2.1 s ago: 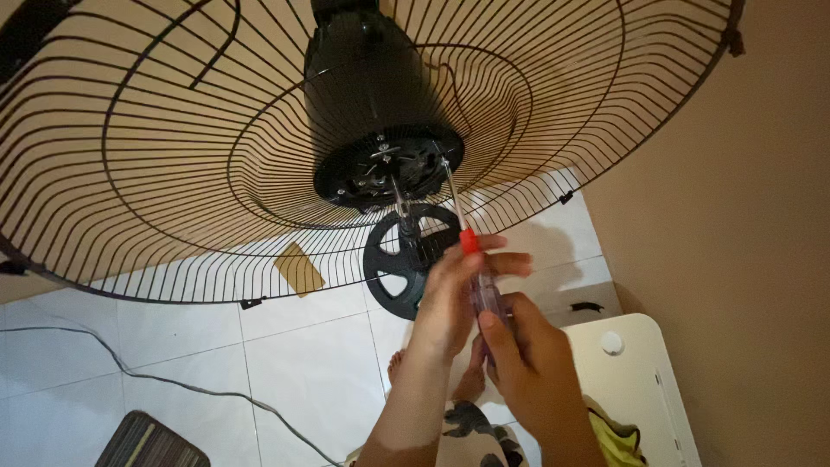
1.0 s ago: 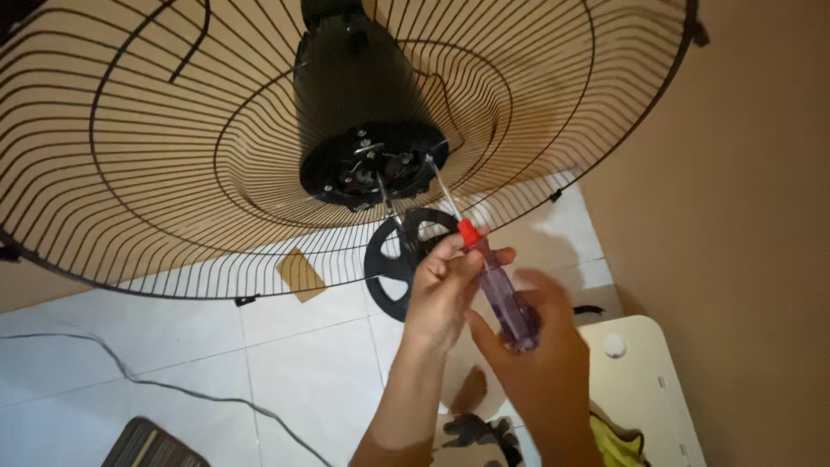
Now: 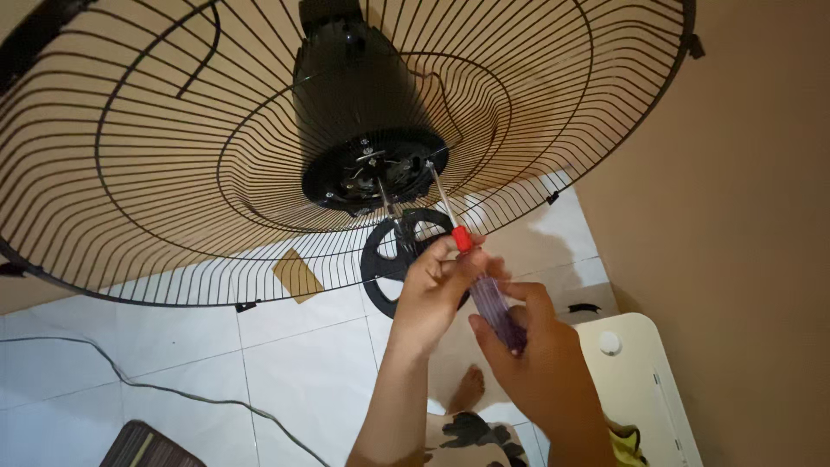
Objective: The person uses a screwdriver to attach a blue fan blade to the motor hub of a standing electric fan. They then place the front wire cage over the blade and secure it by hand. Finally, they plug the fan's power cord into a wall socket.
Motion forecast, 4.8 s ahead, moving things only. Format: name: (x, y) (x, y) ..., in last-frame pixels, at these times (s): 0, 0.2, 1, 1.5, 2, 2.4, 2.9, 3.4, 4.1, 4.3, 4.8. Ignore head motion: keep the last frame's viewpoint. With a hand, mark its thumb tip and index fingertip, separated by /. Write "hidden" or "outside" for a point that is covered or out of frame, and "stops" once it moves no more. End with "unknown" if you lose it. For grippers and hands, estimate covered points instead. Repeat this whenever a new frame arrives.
left hand: (478, 256)/(482, 241) (457, 265)/(488, 237) (465, 259)/(490, 232) (473, 255)/(474, 251) (481, 257)/(482, 240) (451, 257)/(474, 231) (456, 254)/(472, 243) (472, 252)/(466, 251) (445, 233)/(485, 215) (457, 226)/(487, 224) (463, 222)/(489, 230)
right hand: (476, 322)/(511, 291) (498, 305)/(483, 310) (516, 282)/(485, 306) (488, 309)/(498, 290) (470, 333)/(500, 294) (498, 296)/(463, 288) (478, 315)/(480, 294) (458, 347)/(493, 297) (465, 292)/(478, 278) (468, 278)/(466, 280) (475, 280)/(464, 274)

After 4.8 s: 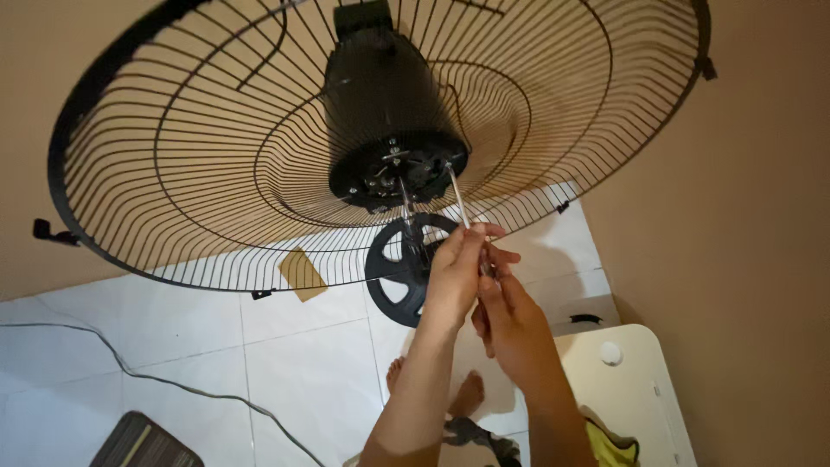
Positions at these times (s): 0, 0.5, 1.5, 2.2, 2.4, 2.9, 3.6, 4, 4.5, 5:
screwdriver with purple and red handle: (484, 259) (483, 286) (552, 398) (559, 378) (577, 367) (614, 408) (453, 448) (446, 457) (455, 448) (456, 440)
small silver screw: (449, 166) (452, 183) stops
left hand: (477, 221)/(501, 229) (462, 227)/(489, 230) (554, 382)/(553, 379) (523, 390)/(522, 391) (541, 376)/(545, 375) (576, 369)/(584, 376) (413, 343)/(423, 354) (399, 330)/(413, 340) (405, 328)/(417, 338) (404, 322)/(419, 333)
right hand: (487, 278)/(476, 273) (492, 310)/(476, 311) (550, 389)/(546, 400) (557, 365)/(556, 365) (569, 357)/(568, 357) (586, 389)/(595, 386) (438, 463)/(459, 391) outside/(446, 404) outside/(449, 404) (447, 463)/(450, 397)

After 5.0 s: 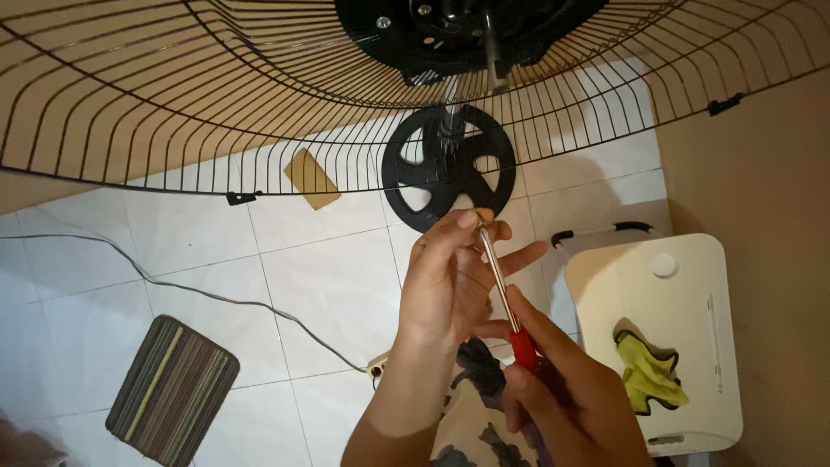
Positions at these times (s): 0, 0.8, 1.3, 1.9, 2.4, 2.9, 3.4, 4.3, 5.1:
screwdriver with purple and red handle: (525, 353) (511, 280) (492, 209) (491, 204) (490, 203) (495, 199) (481, 187) (481, 166) (466, 151)
small silver screw: (481, 222) (463, 143) (460, 83) (466, 77) (453, 64) (452, 51) (452, 38) hidden hidden
left hand: (464, 213)/(482, 227) (455, 152)/(480, 156) (445, 72)/(474, 103) (447, 81)/(489, 93) (460, 106)/(486, 102) (468, 118)/(504, 119) (482, 162)/(495, 154) (481, 150)/(476, 152) (449, 127)/(482, 133)
right hand: (516, 378)/(515, 305) (492, 297)/(498, 221) (470, 217)/(483, 144) (471, 207)/(486, 139) (492, 210)/(481, 173) (542, 256)/(487, 243) (474, 268)/(508, 221) (467, 223)/(497, 204) (458, 189)/(457, 205)

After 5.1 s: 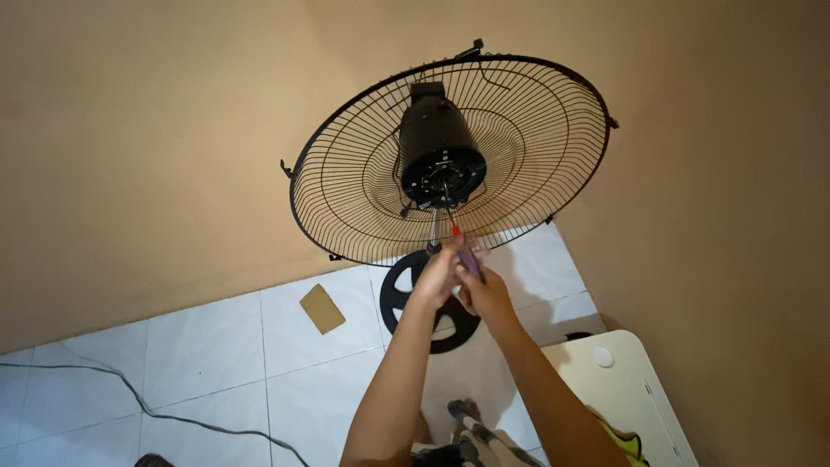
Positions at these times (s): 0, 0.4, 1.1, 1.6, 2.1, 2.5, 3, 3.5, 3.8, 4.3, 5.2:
screwdriver with purple and red handle: (464, 252) (469, 254) (465, 259) (462, 269) (473, 262) (471, 259) (475, 269) (472, 262) (468, 260) stops
left hand: (456, 241)/(470, 246) (475, 251)/(467, 259) (476, 251)/(467, 263) (461, 248)/(466, 252) (460, 246)/(475, 243) (460, 238)/(476, 246) (466, 237)/(483, 249) (472, 240)/(474, 251) (464, 236)/(476, 243) stops
right hand: (462, 268)/(461, 278) (462, 272)/(478, 273) (455, 277)/(464, 283) (451, 282)/(463, 277) (482, 257)/(467, 264) (475, 253)/(464, 269) (480, 259)/(463, 272) (463, 287)/(480, 261) (468, 275)/(463, 275) (466, 277)/(475, 269) (464, 272)/(481, 272)

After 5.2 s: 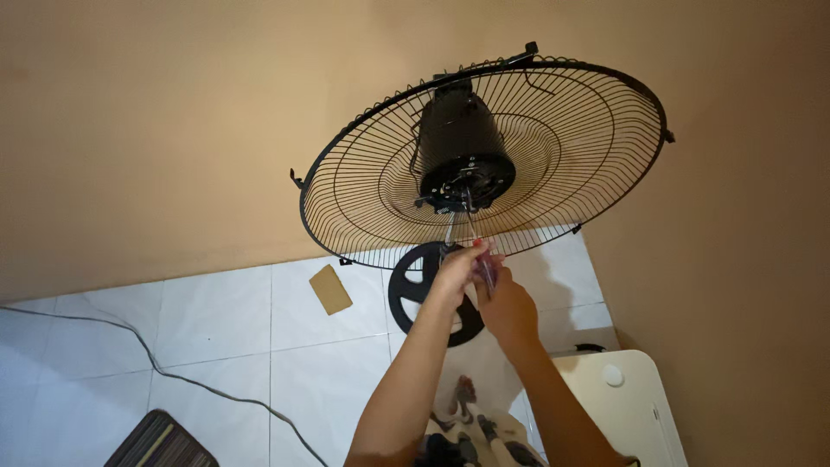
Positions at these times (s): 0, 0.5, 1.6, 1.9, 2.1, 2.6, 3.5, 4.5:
screwdriver with purple and red handle: (484, 261) (478, 263) (479, 275) (471, 280) (470, 286) (450, 314) (484, 383) outside
left hand: (481, 243)/(492, 246) (462, 233)/(489, 237) (469, 233)/(478, 223) (461, 226)/(473, 230) (457, 225)/(462, 231) (453, 246)/(461, 255) (504, 307)/(520, 318) outside
right hand: (477, 279)/(495, 280) (476, 273)/(480, 277) (480, 256)/(467, 275) (465, 270)/(466, 277) (468, 273)/(461, 287) (471, 237)/(475, 230) (489, 367)/(506, 355) outside

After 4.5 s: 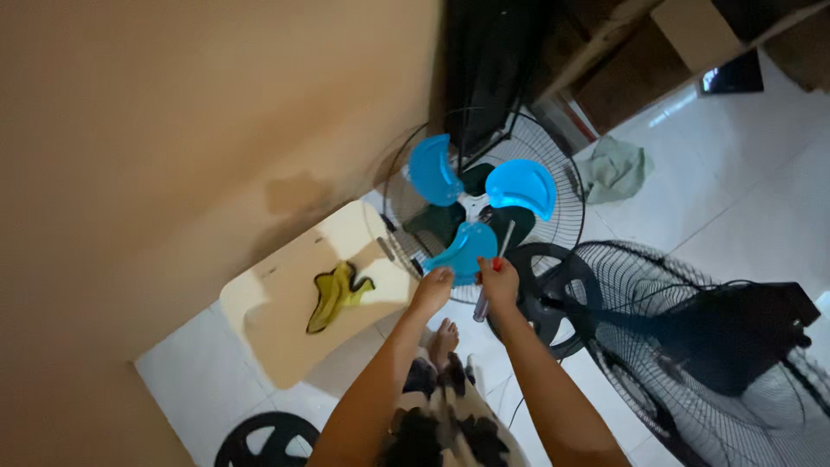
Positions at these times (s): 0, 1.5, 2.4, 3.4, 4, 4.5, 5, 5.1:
screwdriver with purple and red handle: (494, 272) (363, 357) outside outside outside outside outside outside
blue three-wing fan blade: (475, 206) (251, 301) outside outside outside outside outside outside
left hand: (454, 266)/(454, 264) (256, 315)/(247, 290) outside outside outside outside outside outside
right hand: (481, 256)/(486, 267) (350, 365)/(344, 357) outside outside outside outside outside outside

